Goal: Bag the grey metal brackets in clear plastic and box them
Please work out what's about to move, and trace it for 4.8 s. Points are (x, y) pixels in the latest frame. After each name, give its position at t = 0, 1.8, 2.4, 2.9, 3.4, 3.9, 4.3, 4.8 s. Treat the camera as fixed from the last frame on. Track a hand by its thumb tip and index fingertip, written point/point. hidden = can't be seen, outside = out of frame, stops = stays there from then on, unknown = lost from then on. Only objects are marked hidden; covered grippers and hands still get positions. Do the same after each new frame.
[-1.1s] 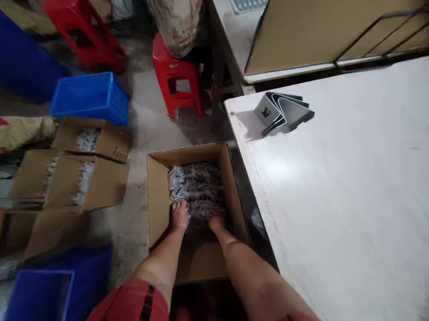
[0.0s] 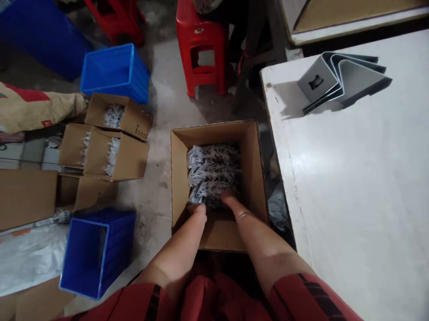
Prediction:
bundle of bagged grey brackets: (209, 194) (210, 186) (212, 189) (214, 189) (211, 191) (210, 220) stops
right hand: (217, 193)/(220, 191) (216, 190)/(219, 189) (219, 191)/(222, 189) (220, 183)/(223, 182) (222, 196)/(224, 187) outside outside outside

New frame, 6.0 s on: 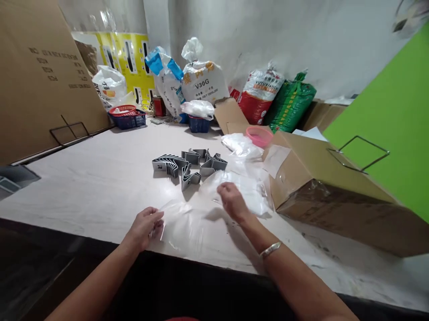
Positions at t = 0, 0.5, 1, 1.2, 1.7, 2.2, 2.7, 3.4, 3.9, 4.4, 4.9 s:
clear plastic bag: (184, 225) (178, 227) (179, 211) (175, 204) (170, 200) (170, 211) (156, 236) (132, 230) (125, 224) (151, 253) (170, 251)
grey metal bracket: (191, 180) (191, 180) (191, 180) (191, 180) (191, 180) (191, 180) (191, 180) (188, 182) (184, 196) (193, 198) (191, 246)
left hand: (169, 210)/(157, 217) (167, 206)/(159, 210) (161, 186)/(163, 197) (170, 219)/(168, 216) (163, 215)/(155, 218) (163, 213)/(153, 225) (145, 232)/(151, 223) (99, 236)/(102, 245) (102, 217)/(104, 220) (136, 234)/(132, 241) (159, 236)/(154, 249)
right hand: (222, 192)/(217, 191) (234, 163)/(235, 162) (185, 196)/(188, 196) (183, 188)/(186, 187) (174, 215)/(182, 207) (157, 233)/(164, 228) (165, 233)/(162, 242) (176, 188)/(178, 184) (181, 204)/(181, 196) (194, 200)/(193, 201) (190, 234)/(175, 241)

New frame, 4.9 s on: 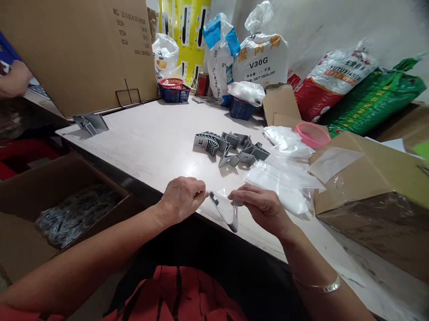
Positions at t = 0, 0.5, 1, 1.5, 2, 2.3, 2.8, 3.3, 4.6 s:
clear plastic bag: (216, 207) (227, 193) (210, 178) (199, 181) (200, 181) (201, 192) (196, 192) (194, 184) (195, 176)
grey metal bracket: (226, 212) (233, 206) (208, 190) (198, 184) (201, 183) (201, 192) (198, 193) (194, 186) (196, 175)
left hand: (207, 192)/(202, 201) (224, 202)/(217, 207) (201, 191)/(196, 192) (191, 188)/(183, 195) (193, 190)/(187, 197) (193, 183)/(190, 190) (188, 173)/(184, 182) (196, 183)/(193, 175) (190, 183)/(199, 177)
right hand: (241, 197)/(225, 199) (227, 188)/(225, 185) (218, 194)/(224, 193) (214, 190)/(216, 197) (205, 199)/(209, 188) (212, 195)/(206, 184) (209, 193)/(210, 192) (199, 185)/(204, 188) (201, 190)/(198, 188)

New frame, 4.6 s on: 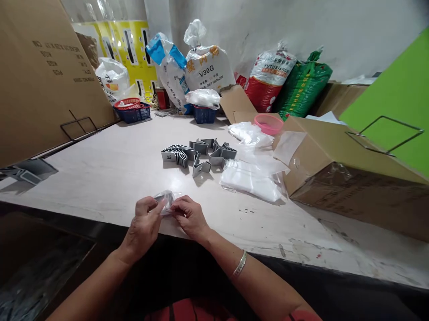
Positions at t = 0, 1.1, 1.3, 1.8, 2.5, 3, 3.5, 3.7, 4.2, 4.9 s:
clear plastic bag: (166, 202) (154, 192) (145, 192) (139, 192) stops
grey metal bracket: (164, 202) (152, 190) (142, 191) (137, 192) stops
clear plastic bag: hidden hidden (251, 176) (256, 181) (237, 182) (201, 211) (201, 199) (202, 200) (196, 206) (187, 214)
left hand: (161, 212)/(169, 203) (150, 190)/(148, 190) (135, 186)/(138, 186) (168, 199)/(168, 185) (202, 188)/(212, 202) (197, 197)/(196, 200) (181, 184)/(190, 196) (189, 194)/(191, 200) (192, 204)/(181, 206) (185, 202)/(173, 200)
right hand: (176, 215)/(171, 215) (213, 191)/(210, 184) (266, 181)/(261, 176) (276, 178)/(274, 177) (234, 193)/(229, 193) (219, 206)/(215, 200) (210, 197)/(212, 189) (207, 201)/(215, 184) (199, 212)/(208, 197) (185, 218)/(192, 214)

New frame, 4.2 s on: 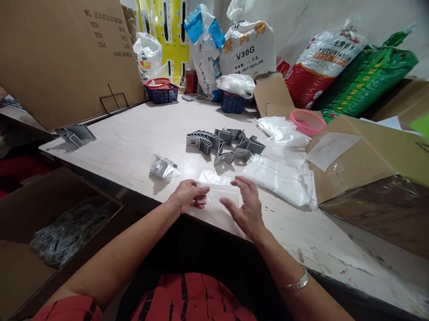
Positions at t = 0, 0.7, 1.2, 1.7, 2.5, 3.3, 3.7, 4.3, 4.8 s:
clear plastic bag: (217, 190) (207, 195) (203, 187) (185, 188) (190, 189) (198, 191) (207, 193) (189, 189) (198, 189)
grey metal bracket: (225, 158) (225, 158) (225, 158) (225, 158) (217, 171) (211, 209) (209, 197) (197, 191) (196, 190)
left hand: (213, 188)/(201, 187) (207, 184)/(194, 181) (207, 197)/(196, 180) (179, 195)/(184, 189) (181, 191)/(181, 197) (196, 192)/(192, 199) (210, 196)/(204, 202) (194, 189)/(186, 192) (193, 192)/(187, 198)
right hand: (221, 195)/(230, 183) (206, 198)/(212, 196) (211, 190)/(210, 194) (199, 184)/(201, 184) (230, 170)/(221, 163) (221, 195)/(212, 198) (218, 185)/(215, 185) (212, 197)/(215, 197) (217, 193)/(219, 191)

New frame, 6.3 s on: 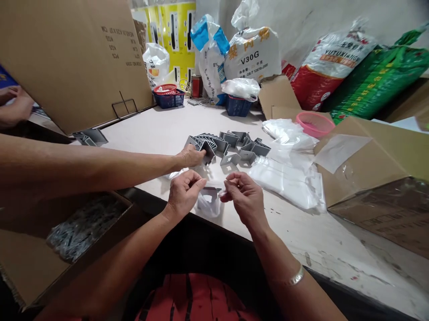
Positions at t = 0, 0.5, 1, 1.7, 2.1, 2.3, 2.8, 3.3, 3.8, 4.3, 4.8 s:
clear plastic bag: (173, 176) (173, 176) (173, 176) (162, 177) (169, 179) (171, 176) (172, 169) (177, 168) stops
grey metal bracket: (168, 169) (168, 169) (168, 169) (160, 177) (168, 182) (169, 178) (168, 170) (176, 170) stops
clear plastic bag: (210, 199) (209, 197) (208, 182) (184, 164) (172, 174) (174, 171) (178, 166) (180, 163) stops
grey metal bracket: (210, 200) (210, 195) (209, 188) (184, 171) (173, 179) (174, 174) (172, 168) (180, 166) stops
clear plastic bag: hidden hidden hidden hidden hidden hidden (286, 174) (291, 180) (254, 203) (245, 209) (247, 209)
left hand: (205, 179)/(200, 187) (205, 200)/(213, 194) (210, 198)/(214, 198) (159, 179)/(163, 164) (169, 191)/(158, 166) (171, 185)/(163, 167) (175, 168)/(164, 164) (192, 185)/(182, 163) (257, 192)/(249, 201) (245, 199)/(238, 198) (227, 195)/(219, 190)
right hand: (222, 184)/(222, 186) (220, 199)/(215, 203) (219, 192)/(214, 192) (193, 171)/(196, 183) (184, 191)/(182, 192) (182, 190)/(179, 190) (254, 180)/(253, 174) (315, 182)/(309, 188) (252, 216)/(243, 211) (249, 199)/(249, 189) (257, 191)/(257, 194)

